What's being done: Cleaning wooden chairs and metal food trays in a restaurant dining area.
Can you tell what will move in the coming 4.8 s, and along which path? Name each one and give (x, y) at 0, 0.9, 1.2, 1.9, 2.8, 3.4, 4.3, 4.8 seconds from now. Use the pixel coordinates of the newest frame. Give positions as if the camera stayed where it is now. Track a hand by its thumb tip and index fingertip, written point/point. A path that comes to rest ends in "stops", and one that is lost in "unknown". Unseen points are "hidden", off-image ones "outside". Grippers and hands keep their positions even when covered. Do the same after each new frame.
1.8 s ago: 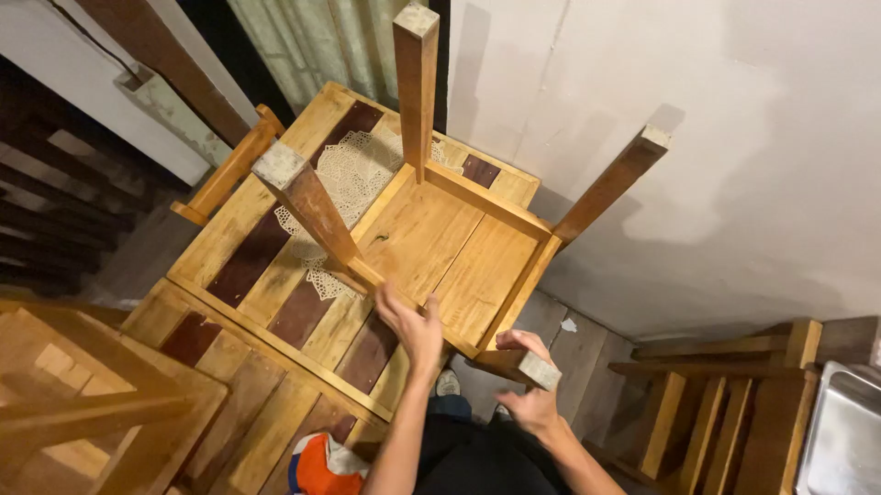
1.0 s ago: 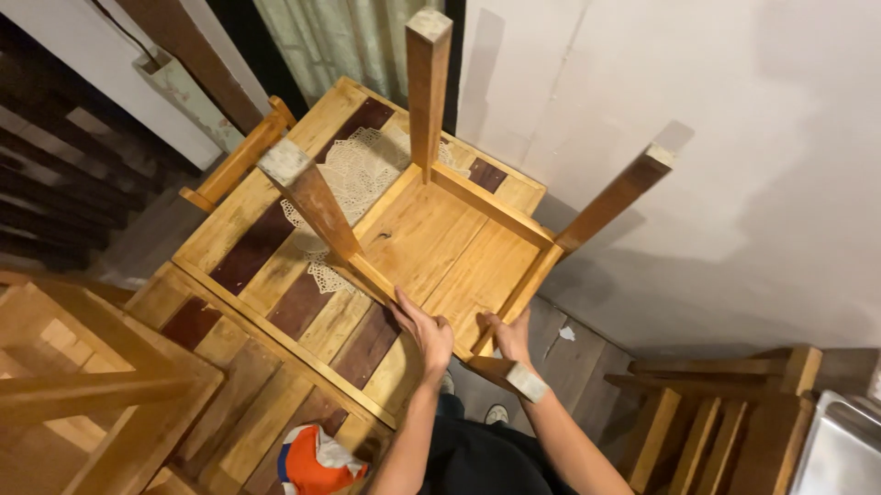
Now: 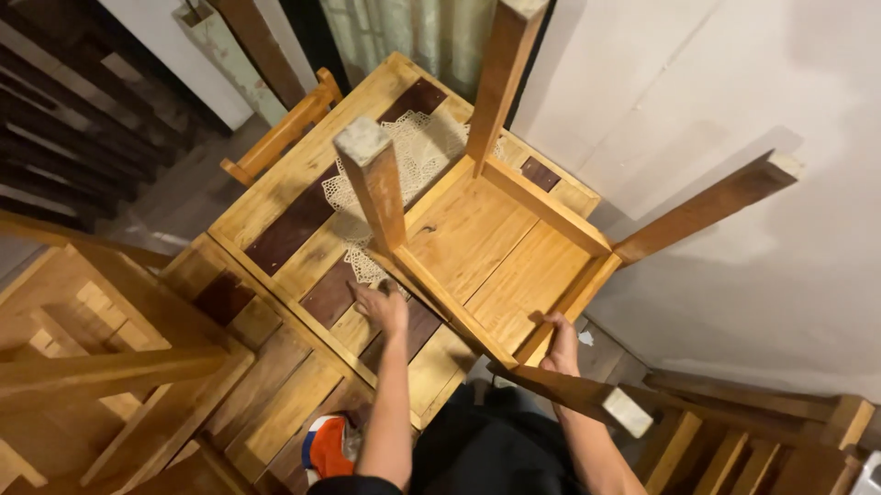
wooden chair with slatted back: (498, 254) (500, 253) (501, 253) (503, 250) (502, 246) (509, 239) (507, 249) (510, 247)
cream lace doily: (410, 165) (413, 158) (360, 192) (362, 190) (362, 209) (348, 290) (341, 308) (334, 309)
left hand: (390, 280)/(345, 281) (395, 274)/(357, 261) (390, 259)/(392, 253) (401, 263)/(400, 266) (394, 268)/(390, 268) (327, 362)/(328, 368) (282, 405)/(275, 393) (409, 310)/(382, 296)
right hand: (547, 316)/(538, 312) (547, 311)/(537, 311) (549, 310)/(540, 308) (548, 309)/(538, 306) (553, 304)/(540, 299) (549, 300)/(539, 289) (551, 305)/(540, 295) (549, 296)/(536, 296)

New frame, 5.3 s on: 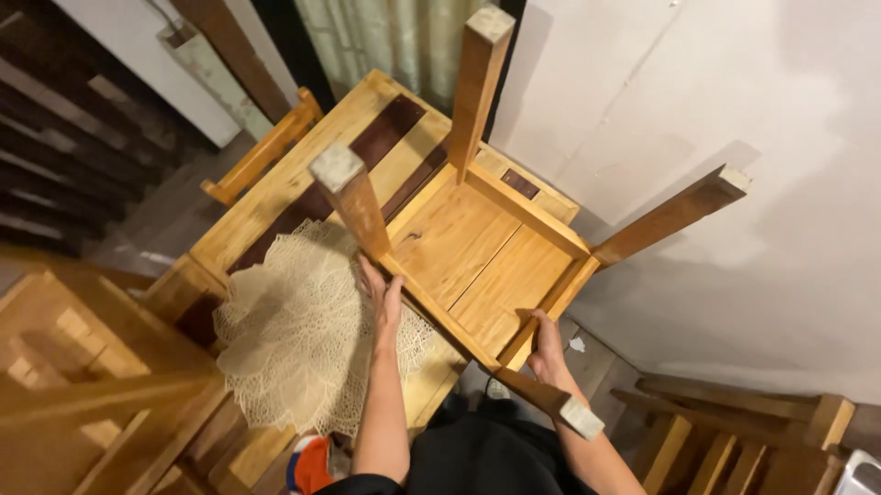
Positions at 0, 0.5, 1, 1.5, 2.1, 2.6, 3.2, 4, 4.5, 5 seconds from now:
wooden chair with slatted back: (485, 261) (492, 249) (498, 231) (500, 231) (502, 226) (508, 231) (510, 227) stops
left hand: (403, 273)/(356, 254) (398, 233)/(374, 224) (412, 212)/(382, 206) (413, 260)/(393, 242) (409, 302)/(396, 276) (400, 279)/(369, 245) (402, 268)/(360, 223) (372, 250)/(350, 238) (391, 266)/(379, 241) (402, 274)/(385, 250)
right hand: (533, 312)/(523, 309) (539, 308)/(531, 303) (552, 278)/(541, 277) (549, 281)/(549, 272) (506, 360)/(502, 366) (414, 281)/(427, 244) (415, 251)/(423, 241) (412, 251)/(427, 248) stops

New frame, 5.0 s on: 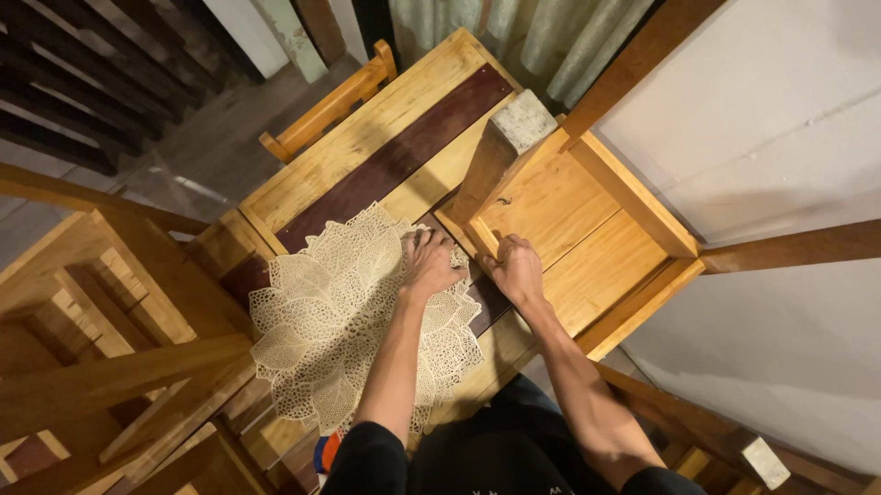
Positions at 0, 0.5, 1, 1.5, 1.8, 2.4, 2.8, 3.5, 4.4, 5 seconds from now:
orange, white and blue cloth: (328, 452) (328, 452) (328, 452) (328, 452) (328, 452) (328, 452) (328, 452) outside outside outside
left hand: (464, 275)/(449, 243) (447, 243)/(435, 219) (451, 257)/(431, 213) (482, 340)/(481, 302) (474, 401)/(469, 369) (449, 490)/(421, 467) outside outside outside outside
right hand: (485, 260)/(504, 263) (487, 264)/(503, 265) (487, 278)/(510, 241) (496, 371)/(494, 347) (488, 432)/(483, 407) outside outside outside outside outside

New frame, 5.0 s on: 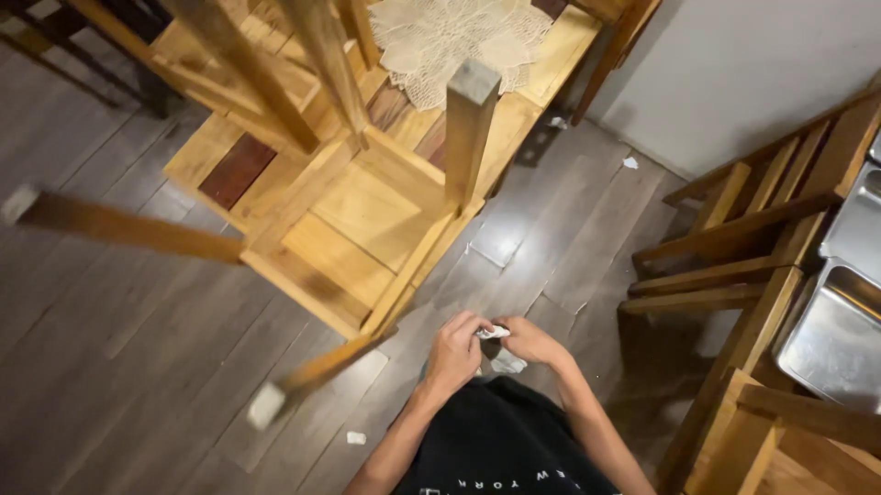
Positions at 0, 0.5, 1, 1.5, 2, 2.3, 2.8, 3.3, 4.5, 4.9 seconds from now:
orange, white and blue cloth: (496, 338) (466, 391) (338, 416) (206, 388) (126, 257) (98, 209) (28, 101) outside outside outside
left hand: (474, 335)/(487, 328) (445, 403)/(458, 394) (282, 443)/(286, 436) (145, 412)/(146, 402) (46, 262)/(45, 241) (12, 190)/(17, 181) outside outside outside outside
right hand: (503, 341)/(489, 329) (469, 398)/(466, 386) (348, 427)/(345, 409) (202, 406)/(211, 394) (124, 268)/(132, 255) (97, 217)/(107, 211) (3, 99)/(21, 91) outside outside outside

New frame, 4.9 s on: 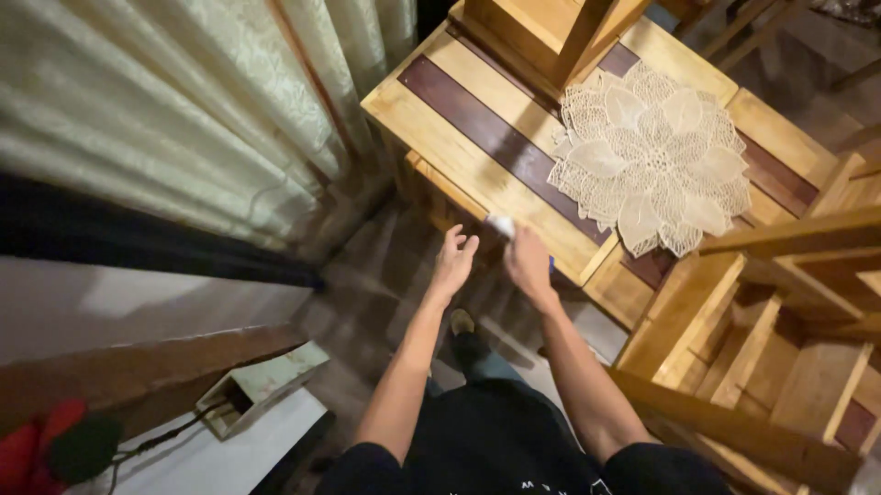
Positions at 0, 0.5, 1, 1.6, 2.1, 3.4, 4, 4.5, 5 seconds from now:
orange, white and blue cloth: (507, 231) (476, 266) (457, 371) (485, 438) outside outside outside outside outside
wooden chair with slatted back: (461, 209) (442, 238) (441, 283) (444, 327) (467, 397) outside outside outside outside
left hand: (475, 238)/(459, 226) (454, 239)/(440, 242) (428, 343)/(420, 338) (450, 414)/(442, 407) outside outside outside outside outside
right hand: (513, 241)/(520, 215) (493, 280)/(488, 264) (466, 384)/(460, 369) (508, 453)/(496, 434) outside outside outside outside outside

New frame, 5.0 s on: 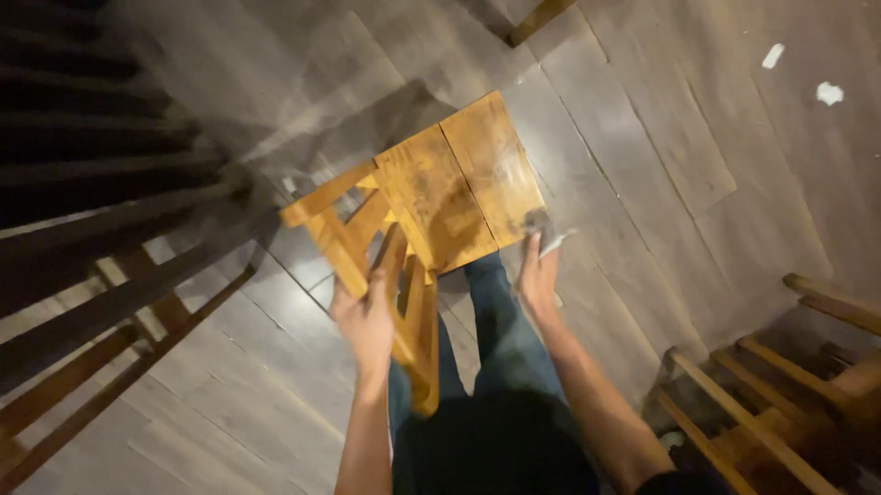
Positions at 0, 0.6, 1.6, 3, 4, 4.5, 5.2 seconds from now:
orange, white and blue cloth: (542, 232) (459, 198) (409, 165) (436, 256) (351, 245) (316, 276) (281, 235)
wooden chair with slatted back: (413, 231) (371, 220) (322, 247) (332, 237) (314, 252) stops
left hand: (377, 274)/(361, 255) (320, 314)/(311, 289) (267, 339)/(266, 318) (290, 315)/(288, 302) (280, 307)/(273, 293) (275, 307)/(265, 288) (285, 303)/(276, 290)
right hand: (536, 233)/(542, 215) (454, 218)/(450, 193) (395, 185)/(394, 156) (436, 266)/(428, 258) (353, 246)/(350, 244) (323, 302)/(314, 285) (298, 247)/(284, 247)

